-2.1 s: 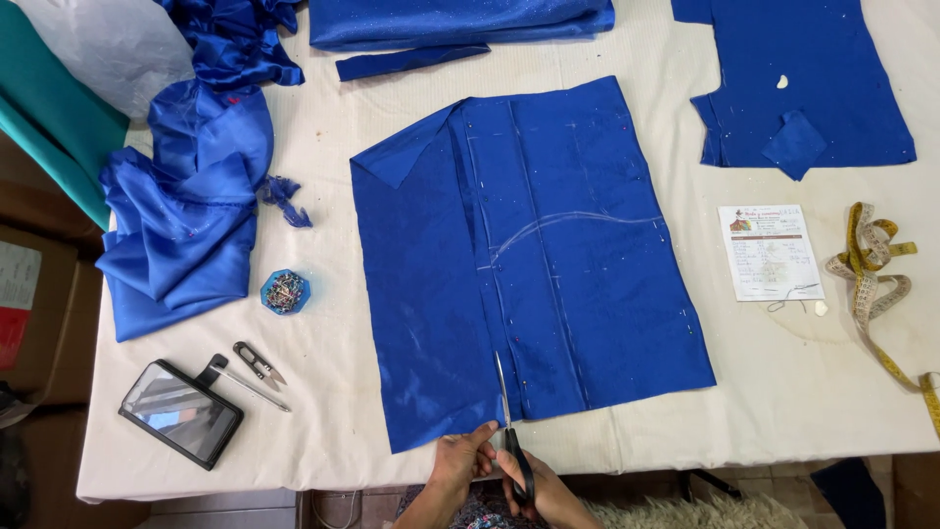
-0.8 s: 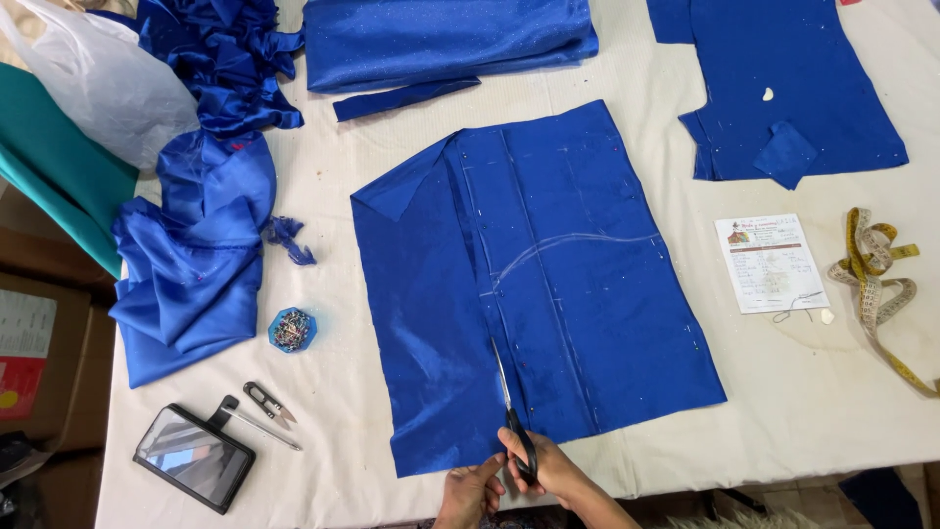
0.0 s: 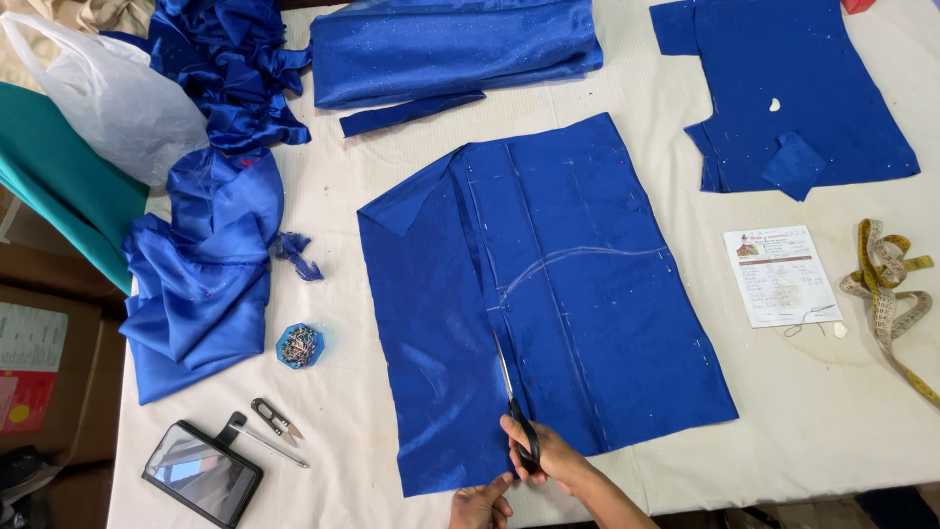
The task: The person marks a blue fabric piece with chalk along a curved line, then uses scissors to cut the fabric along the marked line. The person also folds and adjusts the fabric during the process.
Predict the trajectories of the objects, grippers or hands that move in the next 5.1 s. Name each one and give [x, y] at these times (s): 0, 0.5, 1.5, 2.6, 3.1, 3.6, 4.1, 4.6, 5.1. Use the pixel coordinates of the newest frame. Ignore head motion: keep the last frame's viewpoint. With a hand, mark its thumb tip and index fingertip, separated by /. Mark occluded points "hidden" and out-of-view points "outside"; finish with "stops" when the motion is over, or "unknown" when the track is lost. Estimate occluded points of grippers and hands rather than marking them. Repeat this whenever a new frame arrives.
black-handled tailor scissors: [514, 404] [510, 388] [501, 359] [498, 354] [532, 415] [718, 449] [750, 448] [722, 395] [719, 253]
chalk-marked blue fabric piece: [543, 303] [546, 304] [545, 306] hidden [544, 302] [555, 291] [552, 288] [545, 279] [521, 325]
right hand: [500, 415]/[511, 451] [497, 399]/[509, 431] [489, 367]/[502, 397] [485, 360]/[499, 389] [517, 450]/[525, 453] [673, 461]/[676, 479] [694, 438]/[686, 445] [669, 398]/[693, 409] [708, 295]/[722, 284]

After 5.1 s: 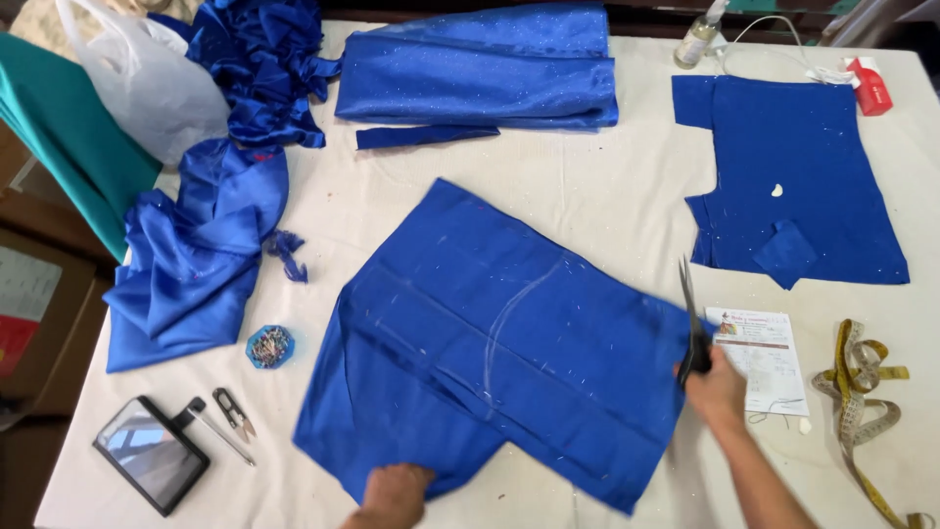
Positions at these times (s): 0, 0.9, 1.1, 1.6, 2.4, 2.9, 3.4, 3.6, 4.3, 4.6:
black-handled tailor scissors: [695, 326] [586, 507] [579, 476] [578, 471] [577, 474] [578, 459] [582, 465] [617, 516] [648, 507] [648, 507]
chalk-marked blue fabric piece: [492, 360] [521, 361] [521, 358] [522, 357] [522, 358] [524, 359] [523, 359] [524, 359] [535, 359] [538, 361]
left hand: [411, 495]/[430, 486] outside outside outside outside outside outside [501, 516]/outside [595, 466]/[591, 452] [578, 441]/[572, 432]
right hand: [678, 365]/[694, 357] [571, 523]/outside [565, 490]/[562, 527] [564, 484]/[563, 517] [560, 489]/[562, 522] [562, 468]/[560, 504] [563, 479]/[566, 513] outside [575, 408]/[577, 407] [579, 407]/[583, 409]

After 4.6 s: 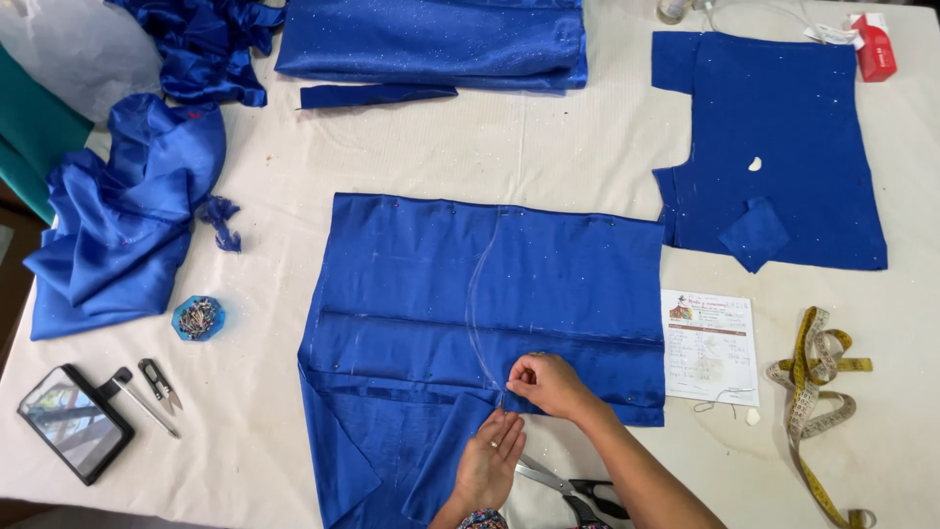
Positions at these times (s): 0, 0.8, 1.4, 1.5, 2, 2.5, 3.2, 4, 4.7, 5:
small sewing pin: [505, 386] [539, 386] [536, 385] [535, 385] [533, 386] [532, 387] [531, 392] [535, 390] [535, 389] [526, 386]
left hand: [501, 419]/[503, 410] [504, 378]/[512, 380] [504, 377]/[510, 381] [503, 377]/[509, 381] [503, 377]/[509, 382] [502, 378]/[509, 383] [502, 378]/[507, 380] [504, 379]/[507, 386] [505, 379]/[506, 382] [502, 380]/[501, 379]
right hand: [508, 384]/[512, 387] [549, 386]/[553, 390] [547, 386]/[551, 389] [539, 384]/[548, 389] [539, 382]/[552, 391] [538, 383]/[550, 391] [535, 391]/[541, 394] [539, 386]/[542, 390] stops

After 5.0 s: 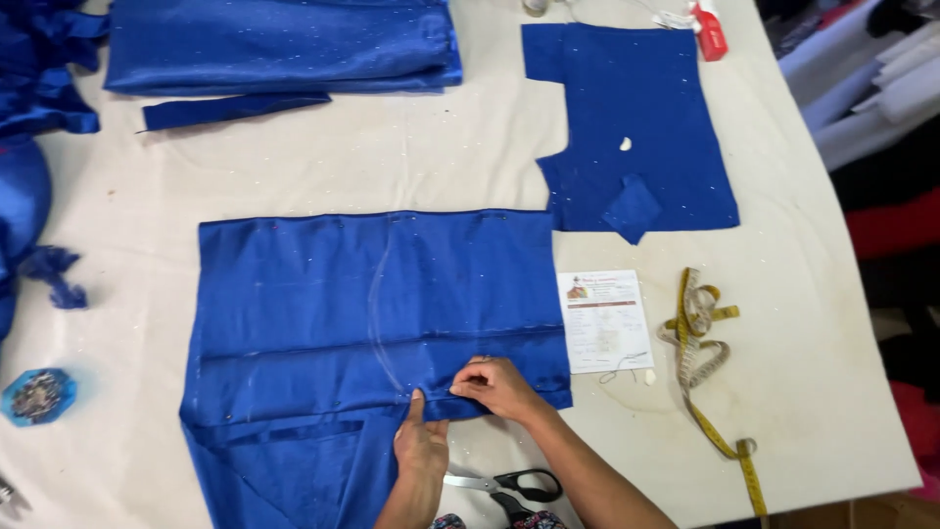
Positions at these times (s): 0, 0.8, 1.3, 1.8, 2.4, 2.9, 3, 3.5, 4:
chalk-marked blue fabric piece: [374, 350] [385, 347] [389, 345] [403, 344] [390, 349] stops
left hand: [418, 391]/[418, 390] [419, 389]/[421, 391] [421, 392]/[423, 392] [285, 434]/[284, 421] [205, 409]/[204, 414] [205, 425]/[189, 424] [221, 449]/[204, 446] [243, 489]/[222, 485] outside/[204, 516]
right hand: [449, 389]/[451, 390] [497, 367]/[502, 357] [541, 369]/[559, 373] [577, 371]/[589, 366] [353, 468]/[371, 404] [486, 497]/[490, 485] [524, 525]/[531, 494] [539, 516]/[535, 479] unknown

